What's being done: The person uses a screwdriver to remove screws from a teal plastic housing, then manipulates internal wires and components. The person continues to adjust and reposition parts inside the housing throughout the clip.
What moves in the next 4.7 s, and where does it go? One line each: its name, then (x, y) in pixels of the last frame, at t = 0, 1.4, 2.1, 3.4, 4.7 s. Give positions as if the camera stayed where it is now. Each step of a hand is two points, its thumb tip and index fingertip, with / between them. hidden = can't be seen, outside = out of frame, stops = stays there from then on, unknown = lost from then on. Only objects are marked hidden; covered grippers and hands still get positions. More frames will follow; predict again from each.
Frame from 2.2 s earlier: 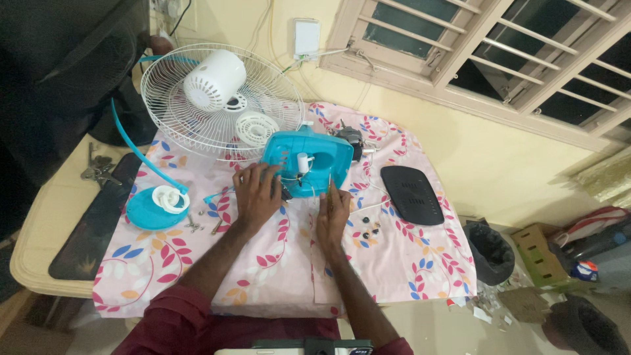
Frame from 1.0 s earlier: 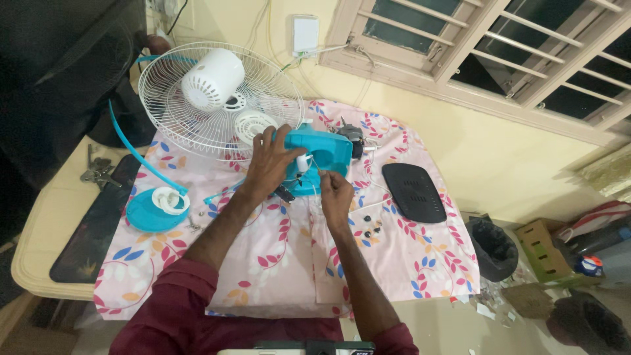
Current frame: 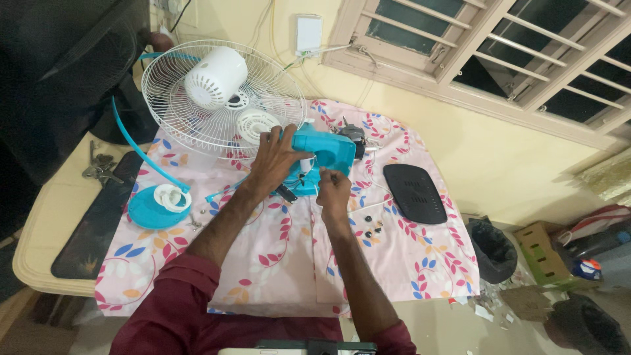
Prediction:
right hand: (323, 168)/(321, 173) (320, 167)/(321, 178) (320, 168)/(327, 173) (322, 171)/(329, 164) (325, 165)/(330, 159)

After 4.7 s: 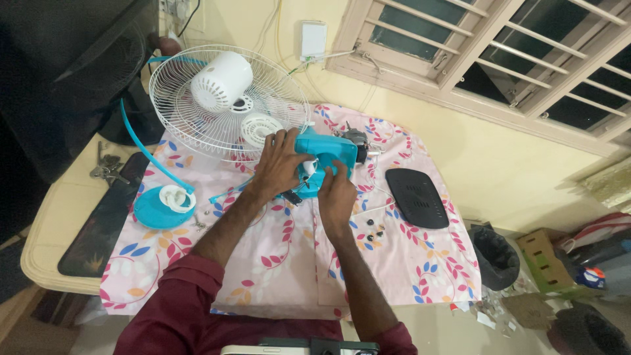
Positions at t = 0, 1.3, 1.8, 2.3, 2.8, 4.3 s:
right hand: (328, 168)/(334, 161) (328, 177)/(325, 165) (326, 168)/(330, 163) (325, 176)/(326, 170) (325, 181)/(330, 173) (316, 167)/(319, 164)

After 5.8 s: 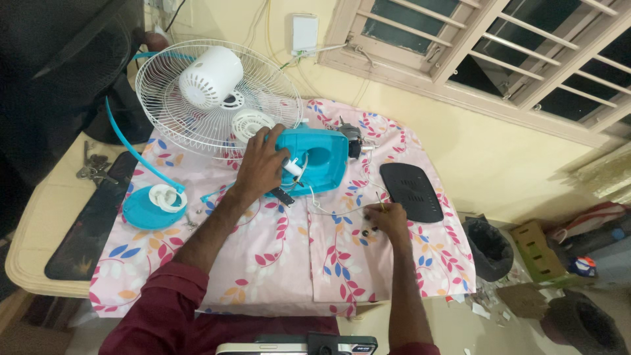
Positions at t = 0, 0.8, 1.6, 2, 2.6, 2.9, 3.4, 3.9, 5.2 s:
yellow-handled screwdriver: (383, 206) (337, 199) (313, 197) (311, 197) (313, 196) stops
white cylindrical capacitor: (293, 169) (286, 175) (294, 176) (298, 175) (298, 181) hidden hidden hidden hidden
left hand: (279, 167)/(285, 157) (273, 171)/(284, 157) (299, 207)/(288, 171) (295, 206)/(294, 173) (290, 202)/(293, 174) (291, 200)/(295, 174) (293, 195)/(296, 176) (290, 192)/(293, 173) (291, 187)/(292, 177)
right hand: (368, 211)/(368, 208) (321, 192)/(321, 186) (302, 191)/(307, 176) (296, 192)/(306, 173) (298, 197)/(308, 185) (294, 203)/(298, 181) (300, 200)/(303, 189) (305, 187)/(307, 181) (298, 189)/(300, 182)

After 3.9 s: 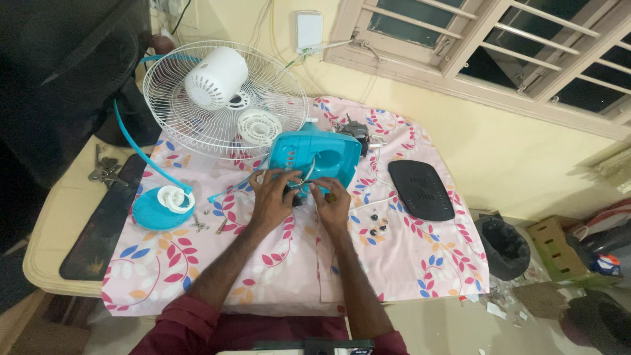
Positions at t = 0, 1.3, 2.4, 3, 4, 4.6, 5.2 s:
left hand: (297, 191)/(300, 172) (298, 187)/(300, 176) (303, 189)/(303, 179) (297, 187)/(299, 174) (294, 187)/(297, 178) (292, 184)/(297, 179) (282, 196)/(277, 188)

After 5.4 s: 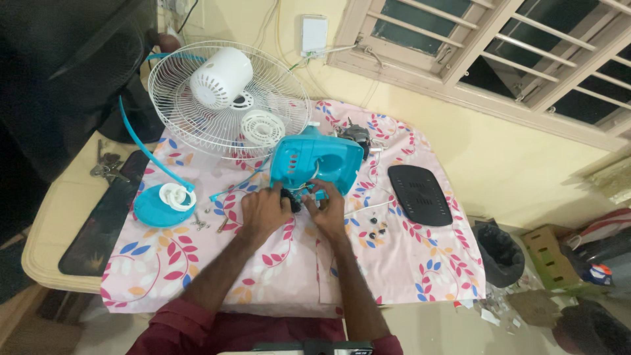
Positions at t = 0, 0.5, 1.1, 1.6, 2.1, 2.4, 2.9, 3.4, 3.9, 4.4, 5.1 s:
black push-button switch block with wires: (292, 200) (295, 183) (290, 188) (305, 192) (298, 194) (301, 191) (304, 187) (301, 184) (301, 184) (303, 184) (304, 189)
left hand: (282, 199)/(277, 188) (292, 194)/(289, 167) (287, 187)/(288, 174) (296, 205)/(302, 186) (282, 180)/(278, 189) (291, 190)/(286, 178) (292, 185)/(283, 195) (292, 193)/(294, 169) (284, 194)/(291, 174) (293, 197)/(293, 172) (300, 203)/(296, 177)
right hand: (304, 197)/(310, 181) (308, 193)/(317, 177) (310, 192)/(318, 182) (300, 200)/(309, 187) (309, 203)/(307, 193) (313, 201)/(311, 190) (319, 191)/(313, 179) (317, 188)/(309, 182) (303, 196)/(311, 176) (308, 196)/(313, 177) (302, 200)/(310, 179)

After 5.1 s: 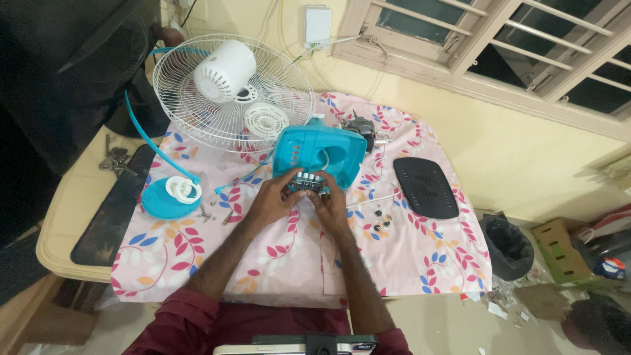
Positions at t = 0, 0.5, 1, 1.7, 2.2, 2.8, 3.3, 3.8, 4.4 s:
left hand: (304, 196)/(300, 170) (303, 194)/(300, 169) (303, 191)/(300, 168) (302, 195)/(305, 174) (294, 184)/(291, 164) (291, 192)/(292, 164) stops
right hand: (306, 193)/(315, 173) (307, 192)/(313, 174) (306, 195)/(314, 171) (309, 195)/(314, 177) (308, 192)/(319, 171) (311, 192)/(315, 176) (319, 185)/(325, 174) (322, 183)/(322, 175) (304, 194)/(315, 174)

